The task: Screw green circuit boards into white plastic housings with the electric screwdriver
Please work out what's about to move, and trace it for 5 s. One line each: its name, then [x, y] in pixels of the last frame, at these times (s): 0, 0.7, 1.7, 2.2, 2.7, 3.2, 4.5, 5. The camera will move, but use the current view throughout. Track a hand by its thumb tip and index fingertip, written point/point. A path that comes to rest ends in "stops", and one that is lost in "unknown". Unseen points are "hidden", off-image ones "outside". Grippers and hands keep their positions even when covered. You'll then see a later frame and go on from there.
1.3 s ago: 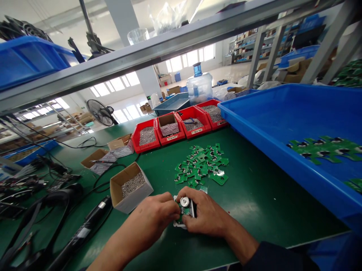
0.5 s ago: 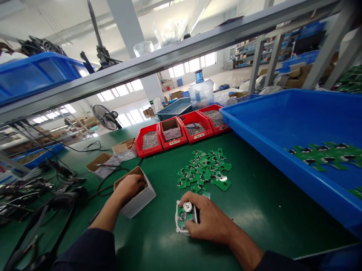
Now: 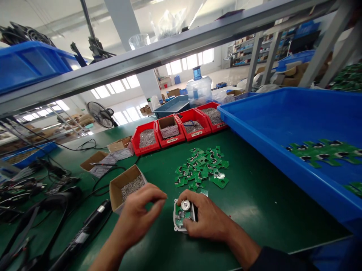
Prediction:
black electric screwdriver: [85, 232] [85, 232] [85, 232] [85, 232] [85, 232] [85, 232] hidden [114, 186]
left hand: [160, 197]/[162, 199] [181, 216]/[182, 226] [141, 182]/[140, 183] [163, 197]/[163, 200] [179, 212]/[178, 220] [168, 200]/[165, 204] unknown

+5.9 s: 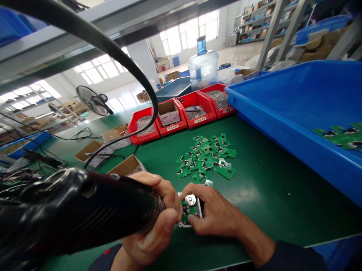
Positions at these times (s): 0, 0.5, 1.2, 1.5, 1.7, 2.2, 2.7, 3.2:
black electric screwdriver: [99, 211] [99, 190] [107, 199] [124, 186] [103, 184] [121, 183] [106, 181] [110, 182]
left hand: [173, 210]/[157, 180] [157, 196]/[146, 166] [179, 205]/[163, 179] [176, 198]/[161, 168] [169, 193]/[152, 163] [186, 192]/[168, 169] [177, 188]/[160, 162] [182, 189]/[164, 164]

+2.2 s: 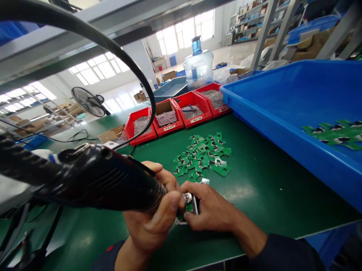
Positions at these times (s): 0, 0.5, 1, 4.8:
black electric screwdriver: [116, 183] [102, 182] [107, 182] [79, 241]
left hand: [178, 190]/[161, 168] [168, 186]/[152, 162] [173, 186]/[157, 164] unknown

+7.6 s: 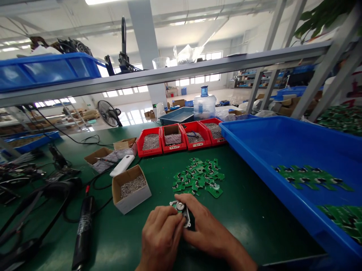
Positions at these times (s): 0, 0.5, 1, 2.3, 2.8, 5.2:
left hand: [178, 217]/[183, 218] [169, 221]/[171, 212] [173, 217]/[174, 221] [139, 170]/[137, 173] [174, 219]/[173, 219] unknown
right hand: [184, 228]/[175, 197] [183, 231]/[174, 199] [184, 227]/[175, 208] stops

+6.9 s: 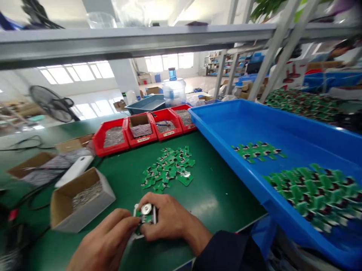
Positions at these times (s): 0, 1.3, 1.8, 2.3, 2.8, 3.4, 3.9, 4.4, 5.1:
left hand: [133, 231]/[141, 227] [98, 185]/[94, 187] [103, 187]/[98, 190] [91, 178]/[91, 180] [136, 221]/[137, 223] [138, 219]/[136, 229] [120, 200]/[119, 201] [106, 186]/[100, 189] [138, 212]/[135, 222]
right hand: [141, 232]/[136, 213] [146, 228]/[138, 215] stops

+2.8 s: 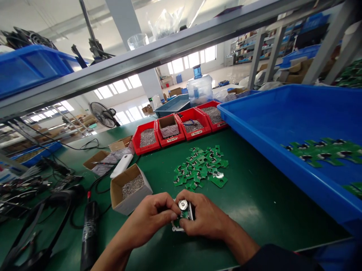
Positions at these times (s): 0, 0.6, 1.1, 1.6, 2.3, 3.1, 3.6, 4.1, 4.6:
black electric screwdriver: [89, 233] [89, 233] [89, 233] [89, 233] [89, 233] [89, 233] [89, 233] [85, 225] [82, 221]
left hand: [177, 215]/[178, 217] [179, 213]/[177, 222] [161, 193]/[160, 194] [146, 180]/[142, 183] [178, 207]/[177, 216] [179, 211]/[176, 218] [170, 225]/[186, 216] unknown

